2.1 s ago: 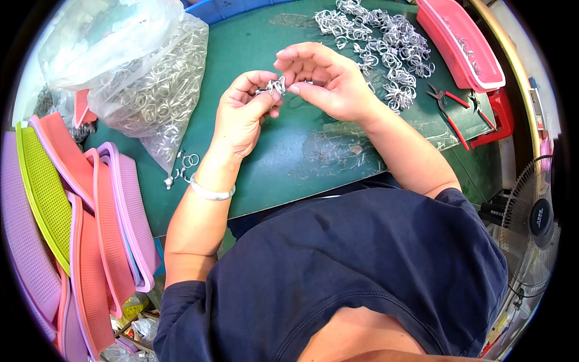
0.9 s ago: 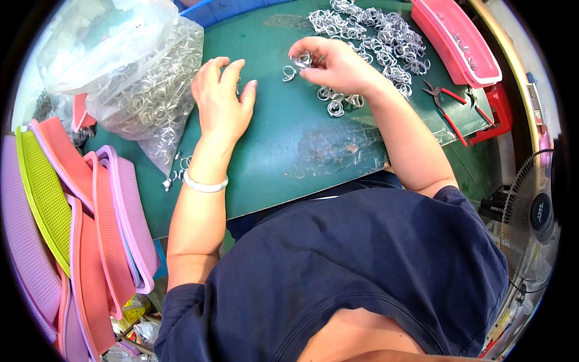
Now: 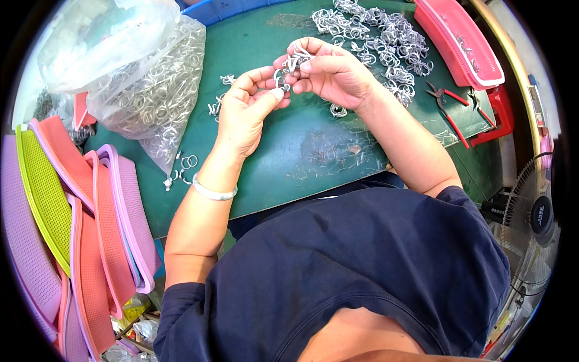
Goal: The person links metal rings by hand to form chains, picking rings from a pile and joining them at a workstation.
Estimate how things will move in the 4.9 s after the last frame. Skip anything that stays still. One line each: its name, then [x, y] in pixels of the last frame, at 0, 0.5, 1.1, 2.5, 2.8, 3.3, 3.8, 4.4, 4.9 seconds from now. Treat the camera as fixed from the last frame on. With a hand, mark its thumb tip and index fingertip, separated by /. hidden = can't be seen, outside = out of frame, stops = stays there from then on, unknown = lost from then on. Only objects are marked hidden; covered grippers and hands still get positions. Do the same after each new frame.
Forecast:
bunch of silver rings: [290, 68] [292, 65] [293, 70] [285, 71] [282, 74] [280, 75] [276, 80] [265, 85] [260, 99]
left hand: [278, 91]/[275, 71] [270, 89]/[272, 72] [266, 84]/[273, 79] [268, 85]/[268, 79] [276, 91]/[272, 84] [271, 86]/[269, 82] [274, 85]/[276, 73] [251, 75]/[266, 81] [252, 77]/[257, 80]
right hand: [305, 63]/[293, 52] [304, 61]/[294, 51] [305, 70]/[291, 56] [293, 78]/[280, 61] [293, 75]/[277, 62] [291, 74]/[278, 60] [288, 71]/[279, 69] [288, 81]/[274, 72] [290, 80]/[277, 62]

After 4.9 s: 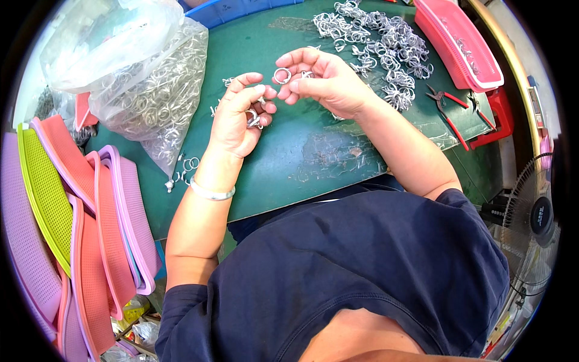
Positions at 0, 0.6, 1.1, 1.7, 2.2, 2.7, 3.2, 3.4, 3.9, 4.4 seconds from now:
bunch of silver rings: [262, 101] [264, 98] [260, 100] [258, 99] [276, 109] [273, 96] [240, 83] [237, 83] [218, 96] [218, 96]
few silver rings: hidden hidden hidden hidden hidden hidden [294, 77] [294, 77] [291, 83] [281, 86]
left hand: [255, 80]/[260, 83] [258, 81]/[266, 82] [251, 79]/[260, 84] [244, 78]/[256, 83] [280, 92]/[283, 95] [272, 90]/[275, 86] [233, 81]/[232, 80] [227, 82]/[227, 75] [283, 98]/[277, 79] [273, 86]/[275, 82]
right hand: [292, 83]/[280, 65] [286, 92]/[276, 65] [291, 88]/[279, 65] [298, 84]/[278, 52] [293, 97]/[271, 52] [294, 97]/[274, 56] [321, 49]/[313, 33] [299, 82]/[289, 61] [294, 83]/[287, 74] [292, 88]/[279, 69]

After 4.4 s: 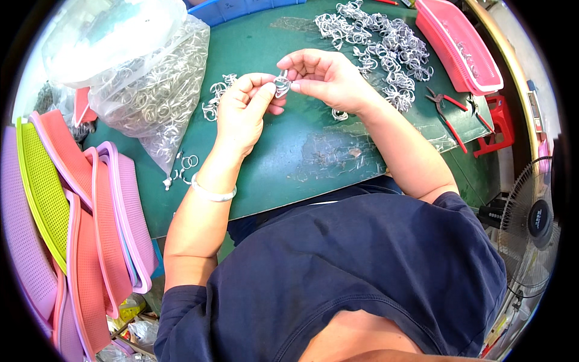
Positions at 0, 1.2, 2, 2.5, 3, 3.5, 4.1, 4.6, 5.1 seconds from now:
few silver rings: [281, 85] [277, 87] [275, 84] [273, 87] [257, 82] [257, 83] hidden hidden hidden
tangled cluster of silver rings: [339, 113] [339, 113] [339, 113] [339, 113] [339, 113] [335, 103] [310, 98] [297, 89] [298, 87]
left hand: [274, 85]/[276, 81] [269, 87]/[273, 81] [264, 87]/[273, 82] [260, 90]/[275, 83] [260, 80]/[266, 76] [259, 87]/[255, 66] [294, 103]/[291, 76] [280, 94]/[280, 78] [270, 87]/[273, 72]
right hand: [293, 87]/[281, 68] [292, 84]/[290, 80] [294, 75]/[291, 77] [293, 92]/[289, 89] [302, 82]/[284, 72] [337, 121]/[322, 90] [307, 77]/[296, 75] [296, 82]/[288, 79] [297, 86]/[289, 82]

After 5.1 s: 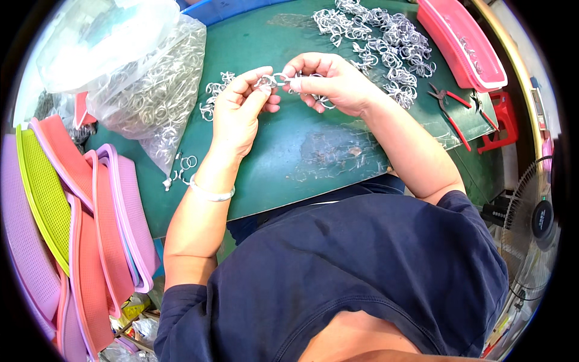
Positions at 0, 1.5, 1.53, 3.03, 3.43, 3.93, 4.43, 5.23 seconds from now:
tangled cluster of silver rings: [291, 87] [293, 77] [293, 77] [290, 85] [287, 86] [280, 93] [286, 94] [280, 92]
left hand: [266, 86]/[269, 70] [237, 75]/[260, 59] [239, 78]/[260, 58] [264, 87]/[272, 85] [257, 83]/[268, 80] [253, 83]/[263, 77] [256, 83]/[272, 81] [242, 81]/[265, 74]
right hand: [294, 84]/[286, 80] [295, 86]/[286, 69] [295, 86]/[287, 68] [289, 98]/[284, 72] [292, 92]/[287, 79] [289, 99]/[277, 83] [290, 89]/[282, 75] [292, 90]/[279, 70]

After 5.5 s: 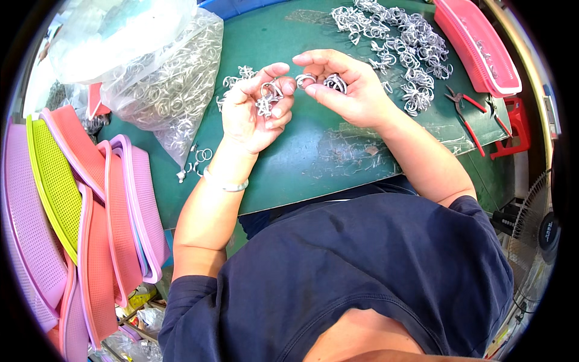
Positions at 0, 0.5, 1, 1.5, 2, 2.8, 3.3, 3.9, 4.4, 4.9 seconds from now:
tangled cluster of silver rings: [299, 89] [306, 87] [304, 90] [307, 91] [313, 93] [306, 89] [300, 87] [301, 87] [310, 84] [307, 85]
left hand: [252, 75]/[287, 68] [285, 84]/[293, 76] [305, 98]/[293, 90] [278, 79]/[287, 79] [309, 94]/[302, 89] [294, 88]/[291, 81] [285, 82]/[286, 76] [289, 96]/[289, 87] [304, 108]/[292, 85] [310, 100]/[303, 86]
right hand: [311, 86]/[299, 63] [311, 88]/[298, 62] [309, 85]/[297, 60] [329, 41]/[304, 56] [314, 54]/[292, 64] [309, 63]/[292, 73] [310, 88]/[297, 71] [311, 83]/[299, 60] stops

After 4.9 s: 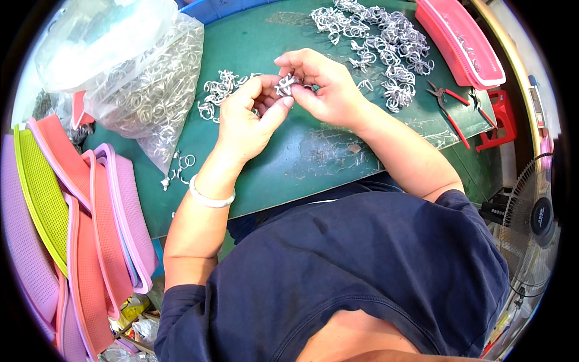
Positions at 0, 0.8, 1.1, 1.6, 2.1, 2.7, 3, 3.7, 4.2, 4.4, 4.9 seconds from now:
tangled cluster of silver rings: [286, 86] [291, 88] [279, 86] [305, 94] [300, 90] [274, 96] [281, 100] [281, 100] hidden hidden hidden
clump of silver rings: hidden hidden hidden hidden hidden hidden [364, 57] [364, 57] [362, 69] [358, 71] [354, 65]
left hand: [290, 101]/[282, 87] [278, 89]/[286, 75] [266, 85]/[280, 71] [289, 94]/[292, 92] [292, 99]/[288, 98] [273, 96]/[269, 96] [289, 101]/[281, 68] [273, 89]/[270, 88] [261, 91]/[268, 76] [266, 87]/[270, 70] [327, 78]/[325, 58]
right hand: [293, 87]/[280, 65] [293, 95]/[276, 64] [299, 90]/[279, 56] [303, 56]/[279, 48] [316, 35]/[277, 56] [309, 40]/[281, 55] [316, 35]/[283, 52] [302, 51]/[279, 54] [365, 86]/[350, 56] [360, 83]/[354, 70] [353, 66]/[347, 60]

